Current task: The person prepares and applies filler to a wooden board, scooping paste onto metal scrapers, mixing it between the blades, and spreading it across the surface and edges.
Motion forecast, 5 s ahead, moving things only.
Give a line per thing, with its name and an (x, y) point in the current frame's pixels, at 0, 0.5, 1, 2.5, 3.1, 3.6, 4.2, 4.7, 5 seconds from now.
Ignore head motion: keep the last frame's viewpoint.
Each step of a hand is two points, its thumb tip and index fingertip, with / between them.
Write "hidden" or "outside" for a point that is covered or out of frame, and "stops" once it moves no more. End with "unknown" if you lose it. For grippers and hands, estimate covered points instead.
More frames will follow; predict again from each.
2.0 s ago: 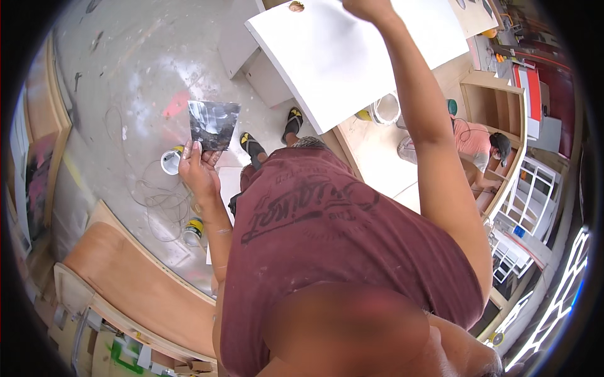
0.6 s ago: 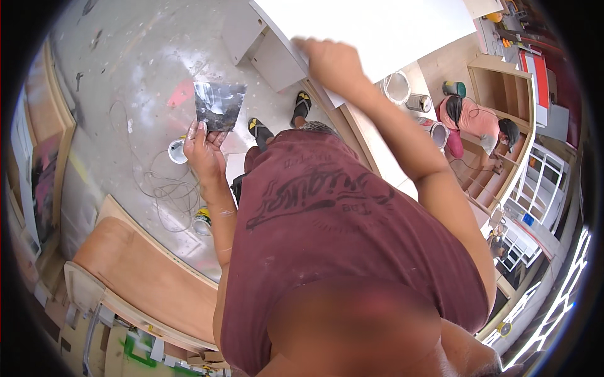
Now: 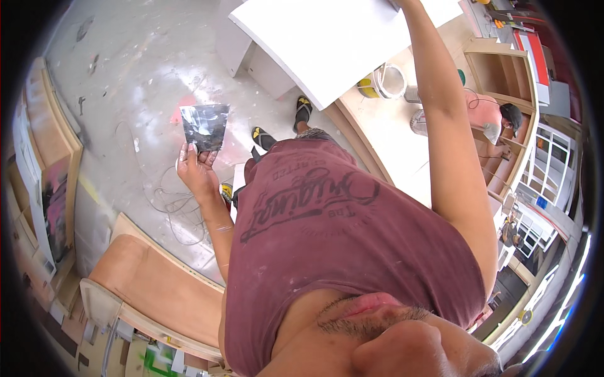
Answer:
metal scraper blade: (205, 127) (207, 119) (242, 86) (191, 87) (183, 99) (179, 122) (197, 95) (200, 97) (202, 90)
metal scraper blade: (394, 4) (255, 94) (303, 95) hidden hidden hidden (240, 50) (224, 62) (228, 53)
left hand: (190, 145)/(190, 139) (189, 136)/(189, 127) (215, 96)/(216, 85) (177, 105)/(182, 101) (167, 118)/(175, 110) (164, 142)/(172, 133) (172, 117)/(179, 109) (120, 176)/(117, 154) unknown
right hand: outside (268, 108)/(258, 93) (309, 93)/(302, 82) outside (335, 18)/(329, 14) outside (241, 42)/(237, 29) (213, 78)/(214, 43) (216, 70)/(219, 36)

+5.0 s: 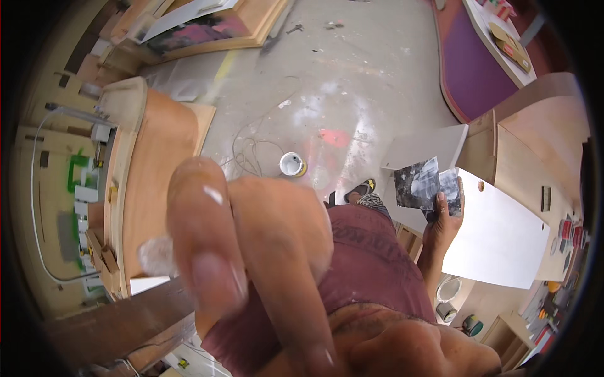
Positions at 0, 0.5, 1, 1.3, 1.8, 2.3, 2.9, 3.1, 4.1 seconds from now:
metal scraper blade: (417, 185) (426, 182) (445, 162) (447, 161) (424, 177) (371, 232) (325, 266) (344, 264) (364, 256)
metal scraper blade: (449, 193) (454, 205) (460, 199) (450, 197) (417, 206) (345, 253) (302, 272) (305, 282) (320, 261)
left hand: (169, 281)/(186, 266) (317, 37)/outside outside (438, 85)/(427, 93) (434, 165)/(432, 170) (387, 227)/(389, 228) (331, 265)/(340, 269) (350, 263)/(358, 266) (378, 252)/(382, 255)
right hand: (439, 193)/(454, 178) (446, 202)/(463, 198) (455, 190)/(470, 200) (448, 188)/(457, 200) (415, 199)/(425, 217) (342, 247)/(355, 258) (299, 279)/(309, 286) (283, 288)/(321, 284) (313, 274)/(317, 270)

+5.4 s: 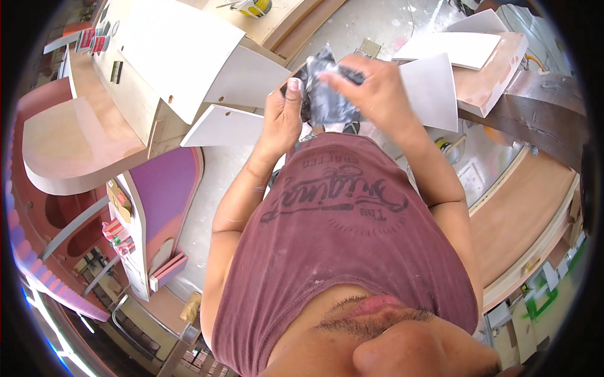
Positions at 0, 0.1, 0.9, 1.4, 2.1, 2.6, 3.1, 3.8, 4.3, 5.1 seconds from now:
metal scraper blade: (300, 87) (300, 84) (281, 77) (274, 76) (278, 62) (294, 68) (328, 69) (337, 62) (344, 67) (306, 62)
metal scraper blade: (332, 90) (337, 86) (335, 92) (336, 87) (345, 61) (349, 72) (393, 69) (403, 61) (393, 71) (356, 57)
left hand: (297, 81)/(311, 74) (291, 79)/(313, 70) (261, 79)/(259, 82) (249, 73)/(244, 66) (251, 54)/(265, 48) (282, 63)/(292, 57) (316, 64)/(320, 63) (327, 59)/(332, 58) (337, 61)/(338, 60) (298, 61)/(304, 56)
right hand: (330, 74)/(344, 72) (333, 70)/(346, 67) (316, 82)/(333, 78) (324, 76)/(338, 69) (346, 68)/(346, 53) (366, 50)/(363, 43) (380, 85)/(374, 62) (383, 73)/(377, 53) (378, 76)/(369, 57) (346, 64)/(340, 38)

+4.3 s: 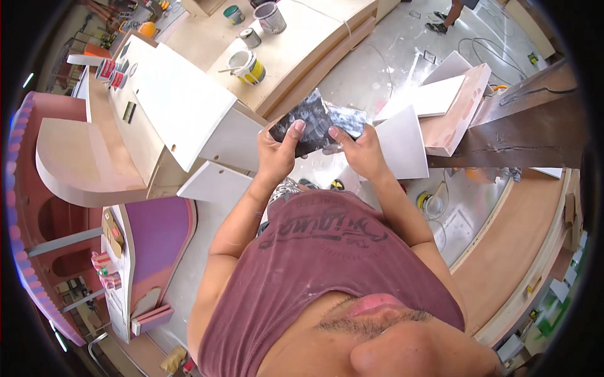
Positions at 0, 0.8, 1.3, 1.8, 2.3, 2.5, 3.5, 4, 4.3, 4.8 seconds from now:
metal scraper blade: (304, 124) (277, 122) (254, 133) (243, 116) (245, 119) (249, 118) (243, 115) (245, 124) (239, 114) (258, 142)
metal scraper blade: (345, 123) (312, 115) (285, 128) (278, 109) (285, 110) (281, 112) (272, 121) (279, 129) (303, 114) (302, 102)
left hand: (297, 120)/(300, 119) (270, 121)/(276, 118) (255, 132)/(261, 126) (235, 112)/(242, 105) (243, 115)/(252, 117) (247, 113)/(254, 116) (236, 109)/(245, 107) (242, 119)/(250, 119) (227, 114)/(234, 106) (239, 130)/(252, 124)
right hand: (332, 129)/(326, 115) (304, 121)/(300, 101) (272, 139)/(274, 129) (270, 114)/(272, 101) (271, 120)/(274, 114) (272, 120)/(281, 104) (270, 125)/(268, 98) (274, 138)/(279, 114) (301, 110)/(311, 96) (306, 95)/(310, 83)

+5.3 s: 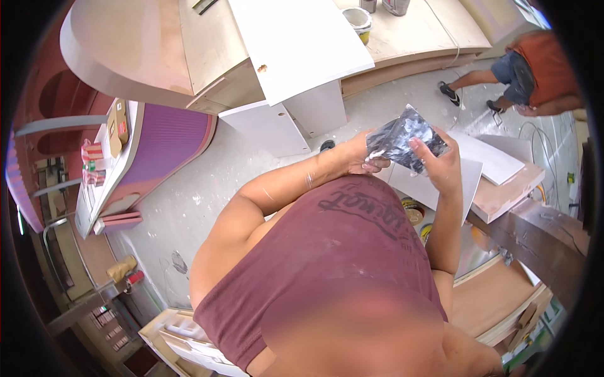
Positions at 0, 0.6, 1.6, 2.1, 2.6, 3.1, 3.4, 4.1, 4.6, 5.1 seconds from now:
metal scraper blade: (379, 146) (380, 115) (385, 110) (348, 127) (356, 142) (343, 135) (344, 125) (309, 152) (285, 176) (288, 176)
metal scraper blade: (412, 139) (434, 120) (423, 119) (427, 140) (401, 151) (405, 163) (410, 167) (398, 94) (353, 86) (291, 121)
left hand: (391, 132)/(396, 142) (369, 97)/(365, 104) (385, 103)/(372, 101) (331, 104)/(340, 110) (354, 117)/(339, 88) (340, 116)/(317, 86) (342, 108)/(319, 80) (301, 138)/(266, 124) (270, 166)/(246, 166) (272, 169)/(250, 173)
right hand: (419, 139)/(422, 132) (439, 124)/(436, 121) (413, 122)/(401, 118) (425, 139)/(421, 139) (402, 156)/(406, 151) (407, 167)/(411, 160) (414, 173)/(416, 164) (404, 96)/(407, 88) (354, 84)/(361, 73) (298, 121)/(298, 112)

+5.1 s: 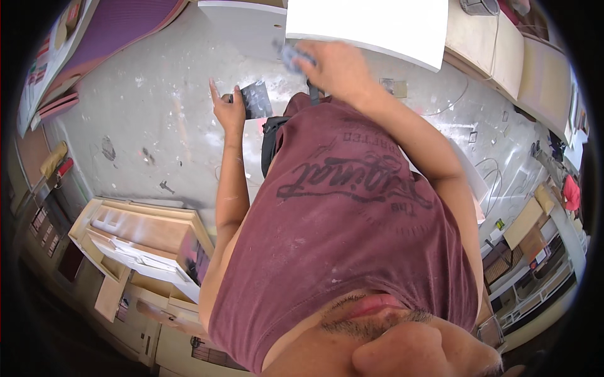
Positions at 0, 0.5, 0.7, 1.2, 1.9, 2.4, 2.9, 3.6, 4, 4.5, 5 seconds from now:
metal scraper blade: (254, 101) (238, 125) (238, 114) (272, 146) (297, 184) (208, 123) (438, 5) outside (515, 6) (441, 10) (351, 37)
metal scraper blade: (294, 57) (406, 93) (452, 65) outside outside outside hidden hidden hidden (508, 44) (399, 64)
left hand: (238, 88)/(209, 83) (224, 124)/(219, 125) (221, 116)/(217, 115) (253, 140)/(243, 136) (277, 187)/(266, 186) (196, 127)/(193, 130) outside outside unknown
right hand: (305, 63)/(309, 49) (416, 95)/(420, 83) (452, 65)/(454, 62) outside outside outside unknown

